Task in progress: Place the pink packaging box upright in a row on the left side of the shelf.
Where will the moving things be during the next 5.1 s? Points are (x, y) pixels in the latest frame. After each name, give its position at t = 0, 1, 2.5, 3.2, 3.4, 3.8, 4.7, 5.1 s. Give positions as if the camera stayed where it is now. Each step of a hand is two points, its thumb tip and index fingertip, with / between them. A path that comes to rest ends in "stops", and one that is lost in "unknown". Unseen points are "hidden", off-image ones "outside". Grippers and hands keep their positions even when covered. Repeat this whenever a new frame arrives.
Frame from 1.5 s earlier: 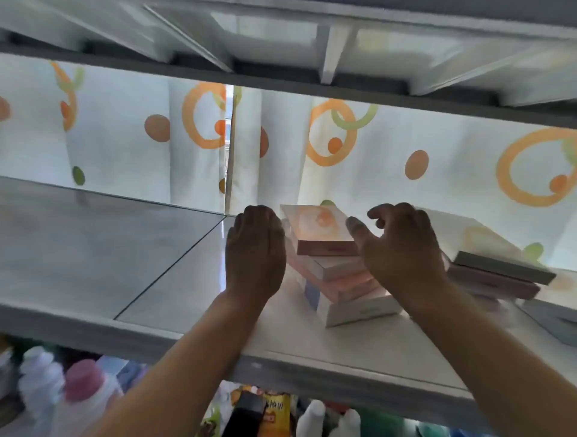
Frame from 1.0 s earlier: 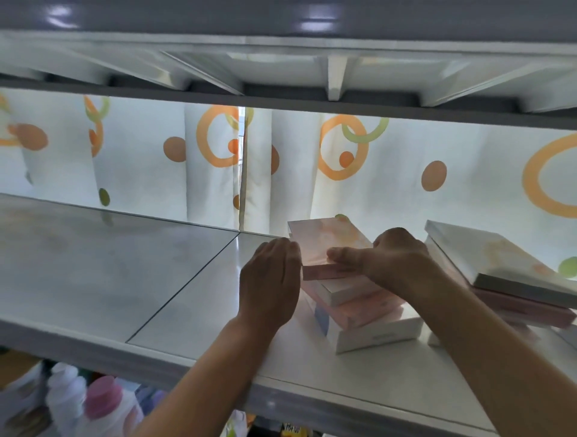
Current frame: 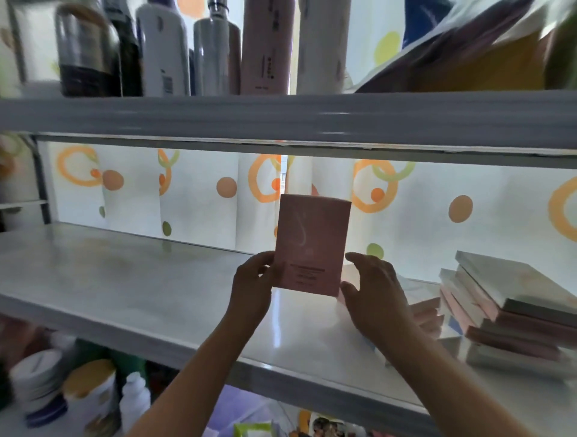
pink packaging box: (312, 244) (300, 261) stops
white box with red and navy lines: (385, 307) (385, 307) (376, 281) (407, 269) (415, 270) (424, 267) (461, 259) (510, 295)
left hand: (283, 258)/(290, 253) (269, 277)/(269, 267) (386, 296)/(382, 307) (394, 273)/(402, 284) (403, 266)/(407, 280) (397, 266)/(410, 280) (422, 282)/(424, 265) (467, 325)/(461, 309)
right hand: (340, 276)/(346, 250) (366, 273)/(369, 249) (408, 295)/(428, 294) (425, 277)/(449, 284) (430, 278)/(460, 285) (444, 277)/(461, 280) (484, 302)/(500, 294) (554, 333)/(540, 327)

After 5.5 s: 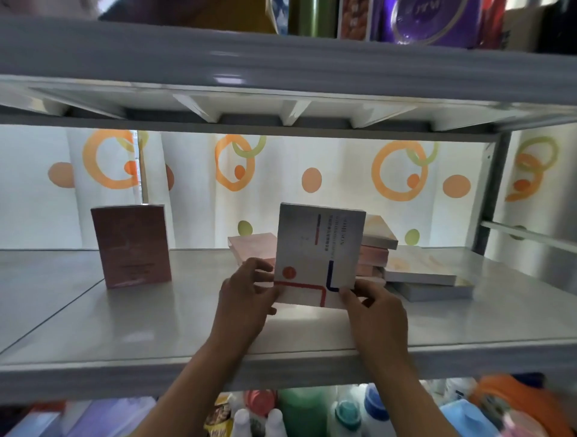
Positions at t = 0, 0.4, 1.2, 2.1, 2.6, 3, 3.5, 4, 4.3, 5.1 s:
white box with red and navy lines: (319, 256) (314, 249) (360, 310) outside hidden outside (422, 360) (343, 272) (336, 272) (333, 274)
left hand: (287, 284)/(275, 267) (301, 283)/(276, 243) (296, 340)/(315, 316) outside/(527, 385) unknown
right hand: (343, 284)/(344, 278) (352, 275)/(357, 261) (408, 250)/(365, 254) unknown

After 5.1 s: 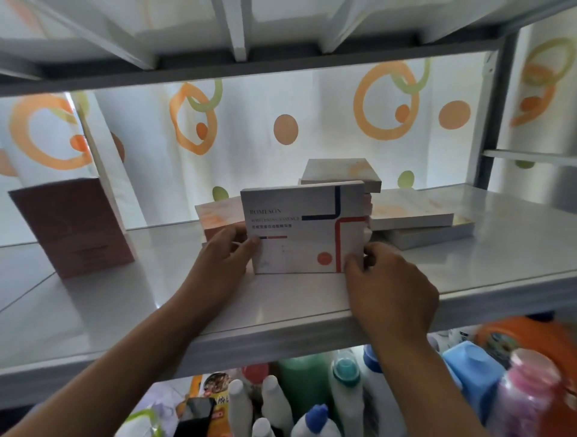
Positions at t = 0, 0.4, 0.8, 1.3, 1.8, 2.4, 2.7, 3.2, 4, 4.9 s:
white box with red and navy lines: (304, 229) (289, 224) (286, 252) (273, 287) (312, 367) stops
pink packaging box: (221, 216) (221, 216) (221, 216) (221, 220) (189, 212) (95, 251) (201, 291) (403, 330) outside (218, 268)
left hand: (255, 231)/(265, 233) (240, 240)/(244, 231) (243, 245)/(227, 206) (211, 239)/(209, 224) (174, 228)/(171, 230) (69, 292)/(88, 285) (158, 374)/(198, 334) outside/(414, 407) outside (195, 324)/(170, 288)
right hand: (353, 244)/(358, 252) (347, 250)/(360, 242) (355, 262)/(369, 253) (357, 267)/(364, 274) (360, 287)/(362, 298) (356, 294)/(352, 307) (330, 310)/(314, 310) (476, 363)/(517, 264) outside (291, 206)/(264, 270)

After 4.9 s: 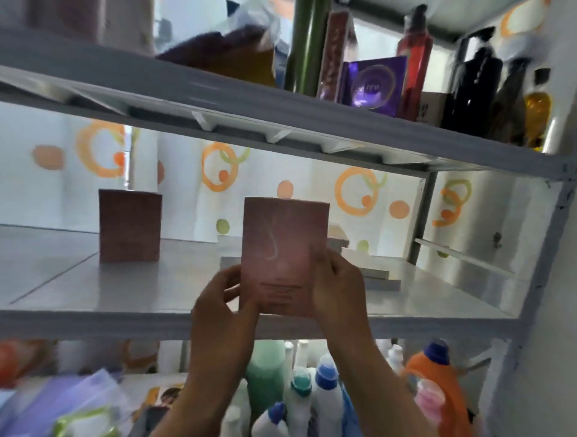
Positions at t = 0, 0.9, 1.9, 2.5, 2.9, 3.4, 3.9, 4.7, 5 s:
pink packaging box: (130, 226) (130, 226) hidden hidden (111, 235) (121, 220) (146, 196) stops
pink packaging box: (284, 257) (119, 235) (135, 234) (146, 233) (146, 234) (142, 242) (147, 237) (148, 235) (143, 234)
left hand: (268, 280)/(259, 262) (93, 247)/(83, 246) (98, 250)/(103, 248) (112, 239)/(104, 245) (120, 251)/(108, 248) (114, 238)/(126, 237) (122, 208)/(141, 221) (112, 192)/(136, 204) (126, 218)/(118, 217)
right hand: (320, 238)/(298, 264) (143, 231)/(132, 237) (149, 248)/(156, 242) (164, 244)/(159, 239) (168, 248)/(161, 242) (171, 251)/(163, 251) (174, 249)/(167, 251) (152, 258)/(160, 250) (151, 256)/(155, 253)

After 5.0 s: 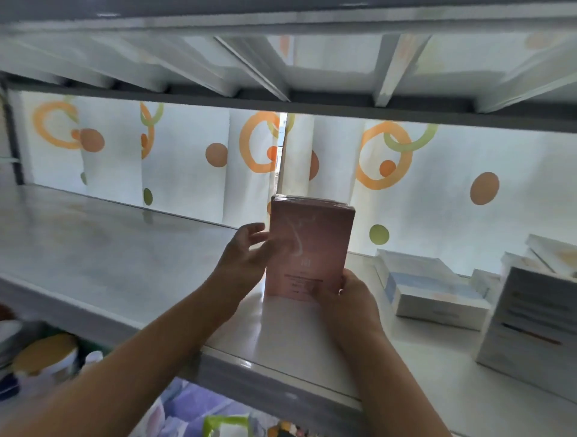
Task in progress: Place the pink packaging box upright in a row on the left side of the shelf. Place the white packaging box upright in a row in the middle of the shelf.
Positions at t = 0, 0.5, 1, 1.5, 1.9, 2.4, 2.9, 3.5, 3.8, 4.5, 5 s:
white box with red and navy lines: (536, 329) (536, 329) (536, 329) (536, 329) (536, 329) (536, 329) (536, 329) (536, 329) (556, 335) outside outside
white box with pale blue band: (430, 287) (430, 287) (430, 287) (430, 287) (430, 287) (430, 287) (430, 287) (430, 287) (429, 282) (429, 301) (424, 323)
left hand: (295, 232)/(280, 225) (290, 252)/(278, 233) (283, 249)/(264, 240) (282, 241)/(274, 250) (281, 243)/(270, 246) (282, 246)/(266, 241) (317, 307)/(319, 320) (460, 313)/(455, 284) (459, 323)/(437, 284) (456, 342)/(436, 319) (454, 377)/(429, 348)
right hand: (314, 280)/(317, 274) (316, 264)/(320, 261) (334, 254)/(334, 258) (341, 260)/(332, 272) (335, 260)/(335, 264) (337, 275)/(356, 261) (390, 332)/(384, 328) outside outside outside outside

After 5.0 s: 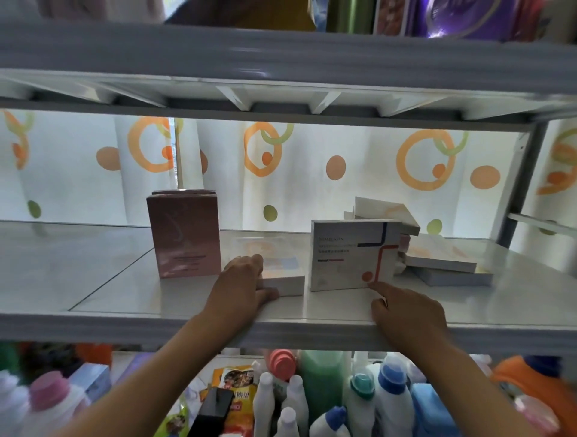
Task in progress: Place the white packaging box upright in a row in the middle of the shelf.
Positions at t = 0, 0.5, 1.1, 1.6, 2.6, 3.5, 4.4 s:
white box with red and navy lines: (354, 255) (354, 255) (352, 255) (352, 255) (352, 255) (352, 255) (292, 243)
white box with pale blue band: (272, 265) (269, 279) (262, 277) (279, 263) (472, 346) (488, 283) (378, 254)
left hand: (282, 290)/(265, 276) (287, 323)/(264, 291) (272, 309)/(261, 266) (257, 273)/(264, 239) (469, 288)/(449, 218) (477, 317)/(464, 253) (267, 225)/(279, 214)
right hand: (378, 285)/(365, 268) (377, 290)/(367, 282) (307, 282)/(297, 307) (326, 269)/(307, 282) (534, 372)/(514, 346) (530, 296)/(519, 280) (399, 257)/(401, 248)

